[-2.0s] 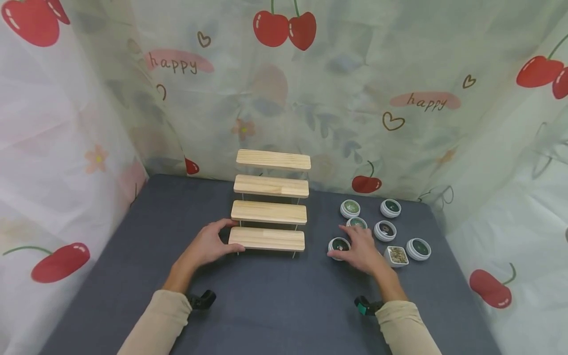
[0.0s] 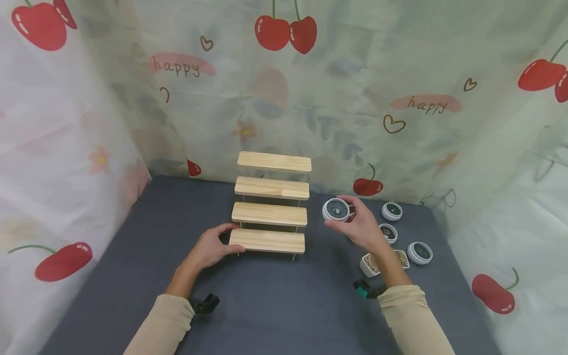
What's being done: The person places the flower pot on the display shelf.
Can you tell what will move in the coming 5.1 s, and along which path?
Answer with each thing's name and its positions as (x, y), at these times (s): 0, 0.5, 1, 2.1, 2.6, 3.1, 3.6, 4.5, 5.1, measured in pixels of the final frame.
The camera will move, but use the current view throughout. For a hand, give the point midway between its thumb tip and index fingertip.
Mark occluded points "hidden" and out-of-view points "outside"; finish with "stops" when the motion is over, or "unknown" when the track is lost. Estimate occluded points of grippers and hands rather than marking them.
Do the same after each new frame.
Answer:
round white pot with dark green inside: (336, 211) (322, 190) (302, 169) (263, 146) (259, 148) stops
right hand: (331, 209) (316, 189) (299, 169) (262, 148) (257, 149) (257, 150) (267, 145) (313, 151) (344, 180)

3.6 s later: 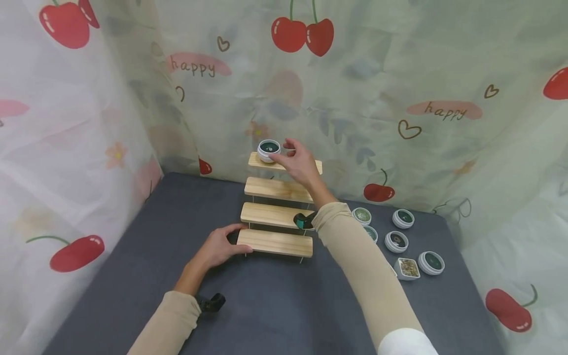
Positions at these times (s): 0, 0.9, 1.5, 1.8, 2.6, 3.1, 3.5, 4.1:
round white pot with light green inside: (361, 217) (361, 217) (361, 217) (361, 217) (361, 216) (361, 216) (365, 211) (360, 182)
right hand: (279, 147) (325, 154) (355, 184) (360, 195) (360, 212) (359, 214) (362, 208) (357, 180)

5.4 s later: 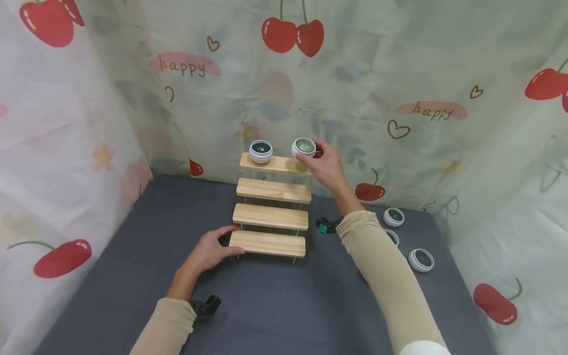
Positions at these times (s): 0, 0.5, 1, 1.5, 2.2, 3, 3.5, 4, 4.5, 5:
right hand: (302, 149) (296, 152) (294, 155) (299, 153) (323, 161) (349, 181) (351, 201) (357, 213) (358, 221) (353, 227)

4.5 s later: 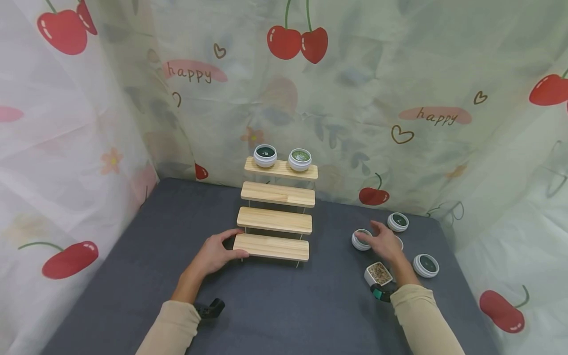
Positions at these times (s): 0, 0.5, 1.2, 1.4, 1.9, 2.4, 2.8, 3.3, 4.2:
round white pot with teal inside: (361, 240) (362, 239) (361, 233) (361, 228) (355, 214) (346, 200) (328, 190) (301, 183) (265, 181)
right hand: (361, 225) (357, 231) (356, 227) (355, 222) (353, 211) (343, 197) (326, 188) (300, 183) (266, 181)

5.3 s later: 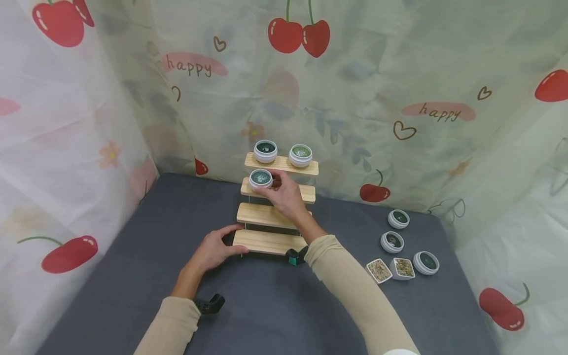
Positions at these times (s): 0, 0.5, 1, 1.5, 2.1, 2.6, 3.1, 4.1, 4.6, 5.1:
square white pot with pebbles: (379, 271) (379, 271) (379, 271) (379, 271) (379, 271) (379, 271) (379, 271) (379, 273) (380, 273) (377, 256)
right hand: (263, 180) (269, 180) (286, 182) (321, 181) (366, 197) (383, 219) (378, 241) (371, 262) (371, 265) (369, 249)

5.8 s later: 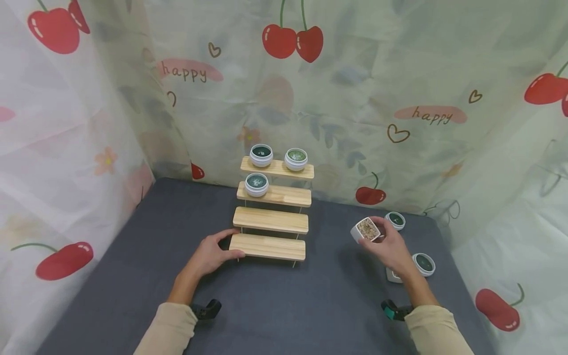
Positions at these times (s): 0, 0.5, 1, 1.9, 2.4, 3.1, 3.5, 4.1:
square white pot with pebbles: (366, 232) (354, 212) (331, 196) (296, 183) (290, 185) stops
right hand: (362, 227) (350, 209) (331, 196) (295, 182) (292, 182) (288, 185) (291, 184) (294, 186)

